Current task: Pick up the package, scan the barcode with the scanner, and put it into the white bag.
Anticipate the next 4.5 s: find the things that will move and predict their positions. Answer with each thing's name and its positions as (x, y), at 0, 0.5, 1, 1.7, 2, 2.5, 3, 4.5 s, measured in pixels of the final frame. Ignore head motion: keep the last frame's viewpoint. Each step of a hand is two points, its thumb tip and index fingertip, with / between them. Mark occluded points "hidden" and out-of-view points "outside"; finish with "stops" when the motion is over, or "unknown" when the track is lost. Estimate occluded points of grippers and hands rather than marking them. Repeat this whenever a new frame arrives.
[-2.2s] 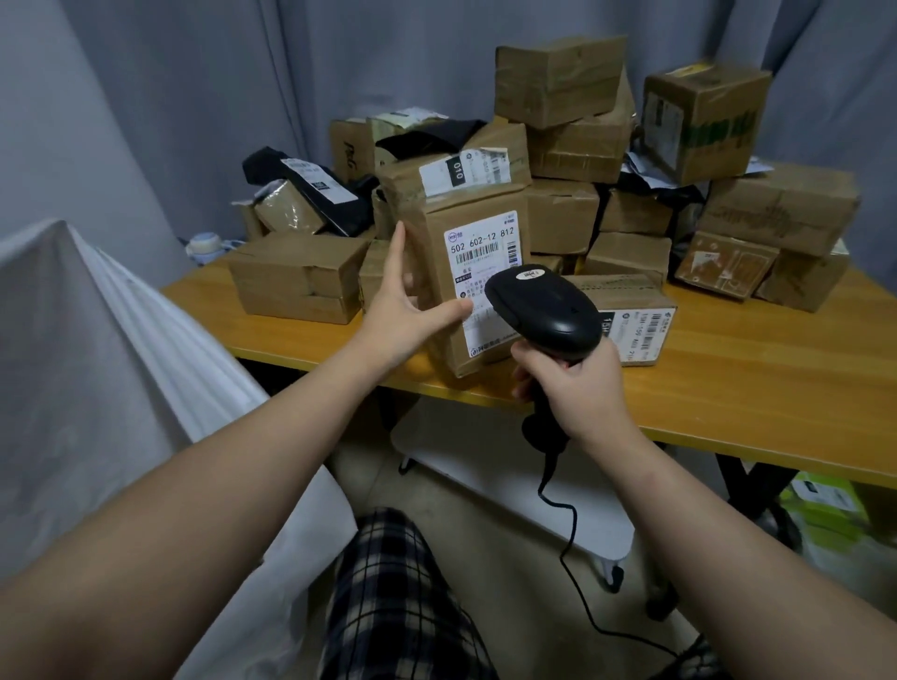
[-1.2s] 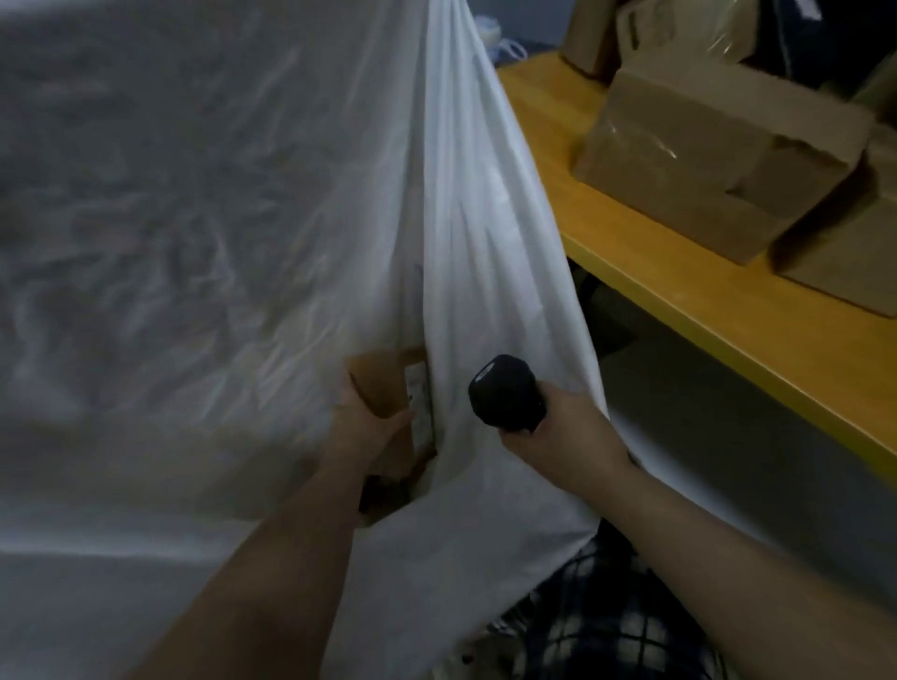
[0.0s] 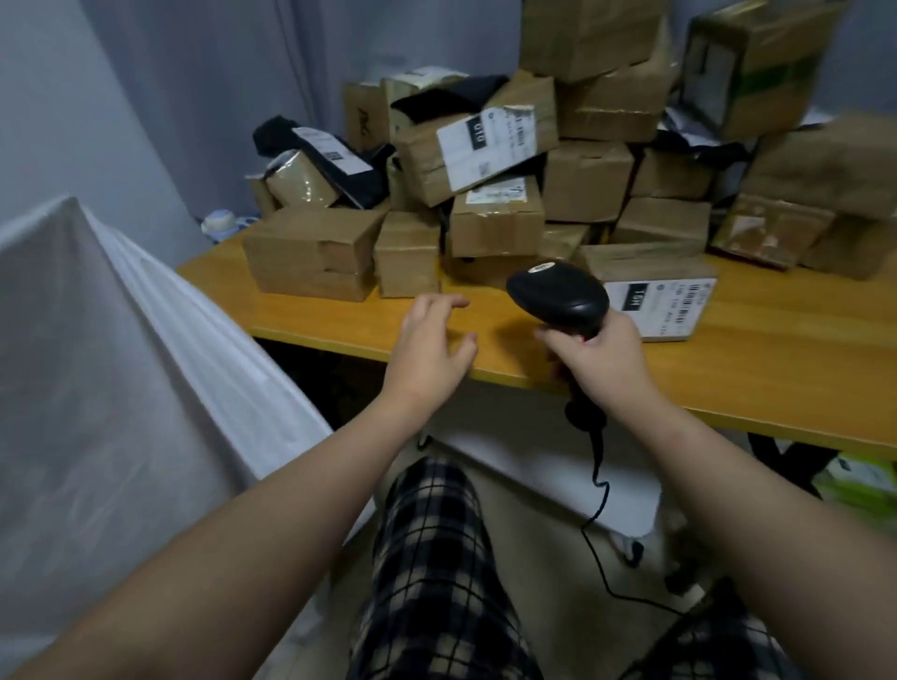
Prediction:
black barcode scanner: (559, 299) (761, 326) (737, 329) (620, 322) (611, 319) (609, 330) (603, 311) (297, 424)
small cardboard box with 15H label: (648, 290) (607, 307) (610, 276) (509, 287) (512, 287) (515, 285) (515, 263) (229, 521)
left hand: (476, 329)/(467, 298) (641, 302)/(623, 229) (642, 285)/(607, 217) (533, 324)/(467, 238) (540, 321)/(468, 234) (535, 322)/(466, 237) (528, 306)/(464, 216) (212, 455)/(180, 457)
right hand: (533, 330)/(544, 323) (718, 345)/(722, 362) (698, 349)/(706, 360) (586, 349)/(592, 356) (577, 347)/(583, 350) (575, 361)/(585, 366) (567, 344)/(572, 341) (297, 446)/(307, 439)

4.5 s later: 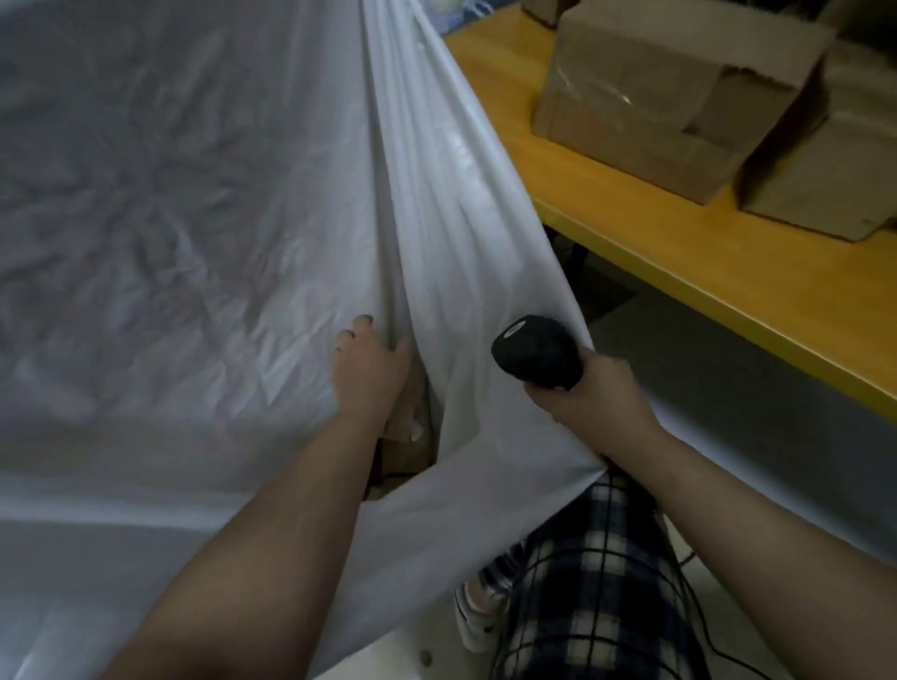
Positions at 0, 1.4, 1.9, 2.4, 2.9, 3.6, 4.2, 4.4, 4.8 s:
black barcode scanner: (537, 353) outside outside outside outside hidden outside outside outside
left hand: (405, 334)/(367, 319) outside outside outside outside outside outside outside outside
right hand: (528, 382)/(547, 380) outside outside outside outside outside outside outside outside

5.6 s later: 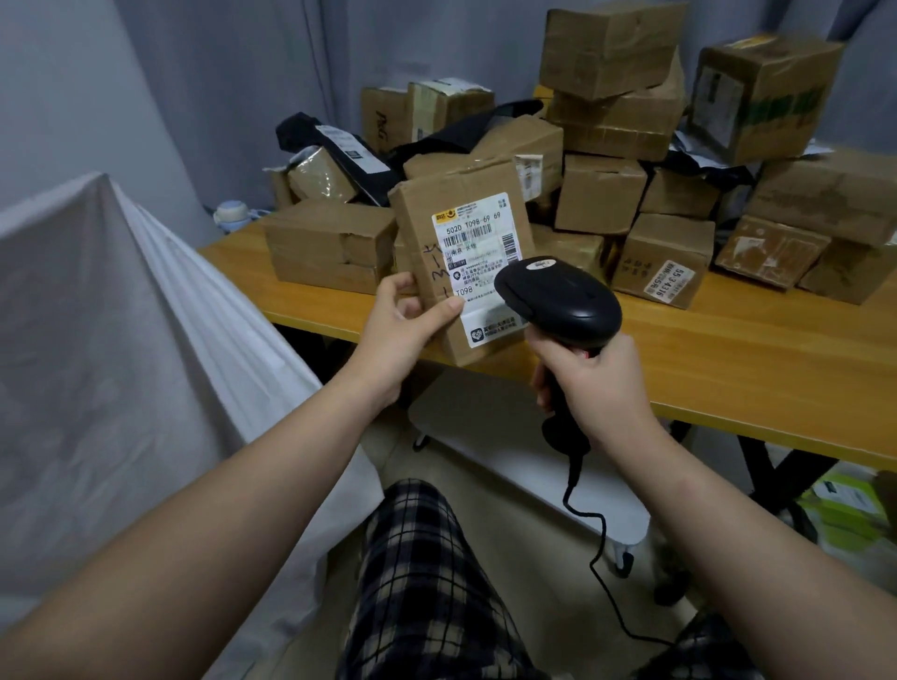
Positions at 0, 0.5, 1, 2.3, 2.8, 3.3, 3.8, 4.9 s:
black barcode scanner: (559, 304) (309, 403) (328, 398) (631, 256) (606, 232) (631, 228) (683, 257) (624, 309)
cardboard box with yellow-marked label: (465, 259) (174, 443) (269, 432) hidden hidden hidden hidden hidden
long cardboard box with 010 label: (502, 151) (502, 151) (502, 151) (502, 151) (494, 171) (525, 167) (580, 259) (540, 257)
left hand: (458, 302)/(420, 277) (167, 452)/(136, 467) (279, 427)/(240, 440) (494, 247)/(477, 169) (479, 221)/(513, 149) (524, 236)/(492, 151) (580, 335)/(530, 244) (540, 221)/(518, 151)
right hand: (525, 329)/(534, 356) (299, 427)/(311, 419) (320, 418)/(336, 407) (598, 274)/(600, 284) (575, 248)/(576, 255) (583, 232)/(589, 230) (596, 284)/(623, 256) (579, 340)/(596, 355)

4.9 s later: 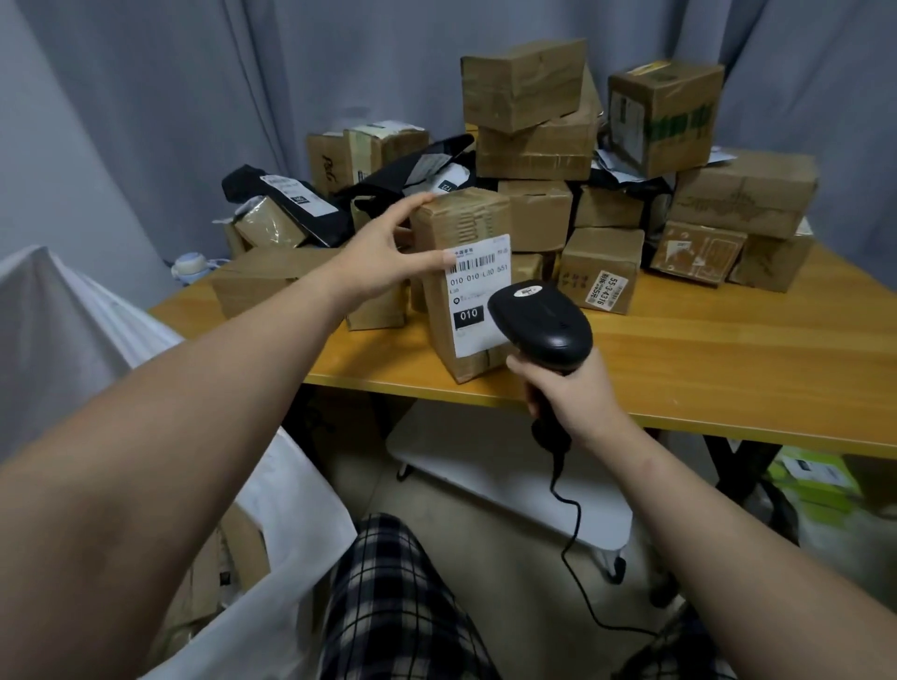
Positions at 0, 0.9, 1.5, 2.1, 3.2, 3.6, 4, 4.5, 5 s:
black barcode scanner: (541, 327) (536, 319) (501, 310) (248, 458) (336, 391) (532, 311) (576, 308) (602, 326) (604, 332)
long cardboard box with 010 label: (467, 285) (460, 277) (420, 272) (84, 487) (155, 547) hidden hidden hidden hidden
cardboard box with Mi logo and 070 label: (527, 268) (527, 268) (527, 268) (527, 268) (527, 268) (527, 268) (481, 295) (481, 346) (471, 303)
left hand: (456, 253)/(432, 190) (443, 242)/(419, 190) (408, 247)/(375, 190) (111, 475)/(42, 447) (288, 431)/(287, 410) (451, 324)/(446, 295) (522, 322)/(502, 274) (468, 421)/(486, 333) (466, 281)/(422, 250)
right hand: (507, 360)/(520, 373) (508, 362)/(520, 375) (467, 354)/(473, 357) (251, 495)/(268, 492) (331, 419)/(346, 422) (509, 323)/(514, 341) (554, 315)/(546, 334) (574, 336)/(575, 350) (572, 347)/(574, 360)

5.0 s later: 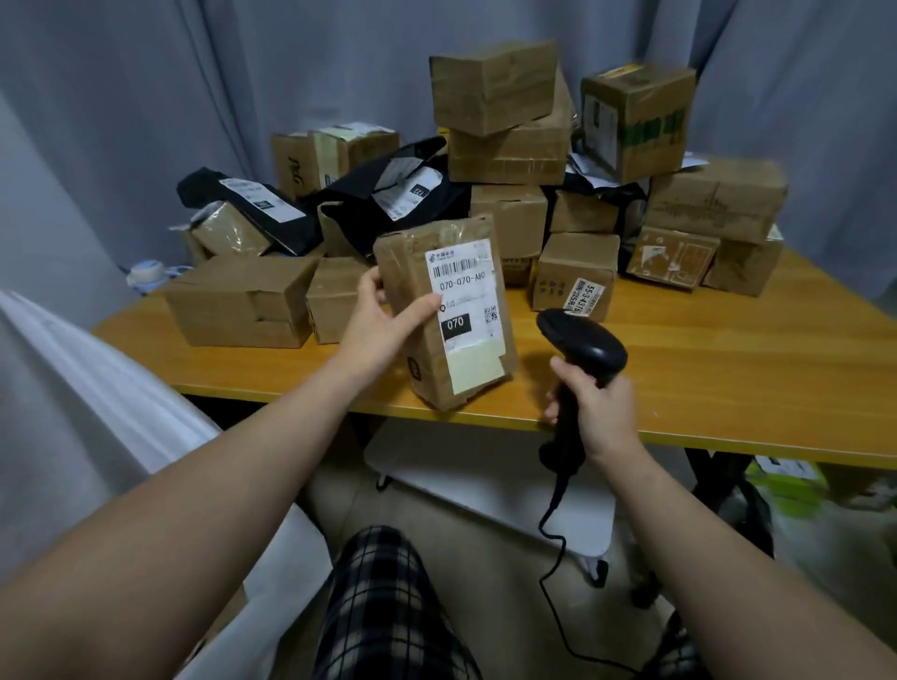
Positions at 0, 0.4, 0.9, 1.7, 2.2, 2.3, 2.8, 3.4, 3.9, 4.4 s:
black barcode scanner: (583, 346) (542, 338) (528, 313) (311, 377) (193, 540) (211, 551) (234, 531) (450, 332) (489, 317) (502, 318)
cardboard box with Mi logo and 070 label: (447, 311) (448, 303) (447, 298) (280, 349) (154, 583) (156, 606) (159, 628) hidden hidden hidden
small taped cardboard box with pale label: (335, 297) (335, 297) (335, 297) (335, 297) (335, 297) (335, 297) (335, 297) (335, 297) (347, 283) (414, 338)
left hand: (438, 296)/(392, 262) (449, 333)/(402, 294) (451, 332)/(402, 297) (255, 414)/(184, 366) (149, 618)/(79, 612) (143, 658)/(78, 630) (161, 612)/(110, 592) (359, 366)/(333, 329) (381, 302)/(356, 281) (365, 299)/(360, 306)
right hand: (550, 362)/(553, 376) (513, 364)/(515, 376) (497, 337)/(499, 353) (288, 425)/(298, 426) (210, 560)/(215, 553) (227, 564)/(235, 562) (243, 550)/(251, 537) (428, 354)/(433, 361) (470, 332)/(468, 345) (479, 332)/(475, 346)

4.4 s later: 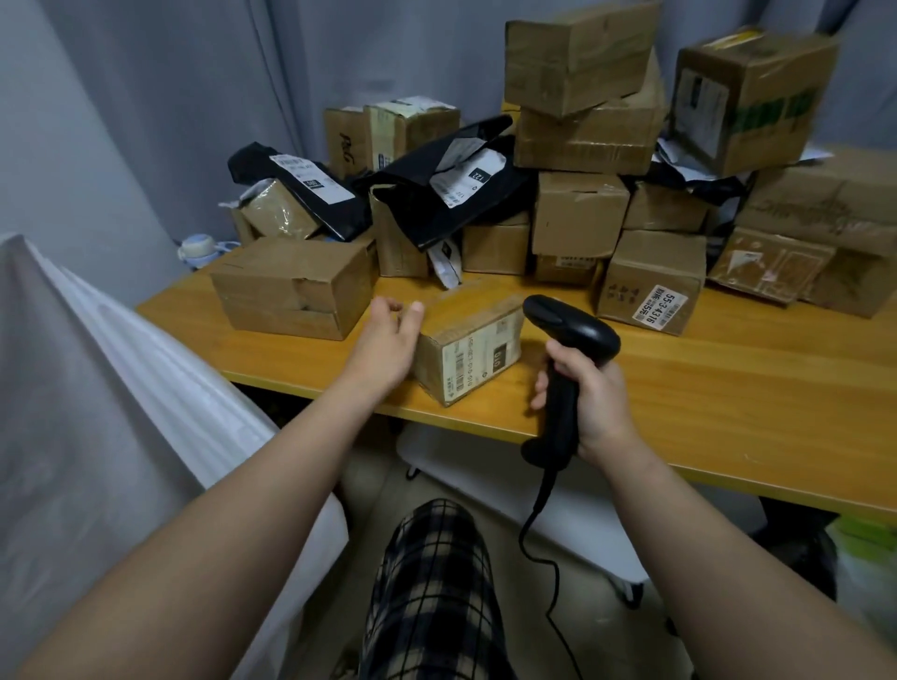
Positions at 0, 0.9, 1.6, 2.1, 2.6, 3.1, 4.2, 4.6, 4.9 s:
black barcode scanner: (572, 331) (584, 340) (621, 343) (615, 342) (515, 334) (258, 465) (337, 420) (425, 323) (468, 319)
small taped cardboard box with pale label: (465, 341) (496, 325) (500, 316) (498, 313) (436, 315) (117, 479) (148, 539) hidden hidden
wide cardboard box with torn tape patch: (294, 286) (294, 286) (294, 286) (294, 286) (294, 286) (294, 286) (294, 286) (289, 282) (317, 308)
left hand: (417, 296)/(410, 303) (520, 302)/(504, 269) (509, 335)/(439, 258) (507, 331)/(434, 259) (475, 344)/(369, 264) (144, 486)/(30, 487) (242, 432)/(232, 407) (348, 290)/(315, 253) (357, 313)/(339, 283)
right hand: (543, 344)/(539, 360) (552, 352)/(550, 368) (582, 373)/(601, 383) (578, 372)/(592, 377) (485, 372)/(496, 382) (263, 503)/(270, 492) (327, 462)/(343, 448) (403, 337)/(403, 349) (443, 326)/(437, 346)

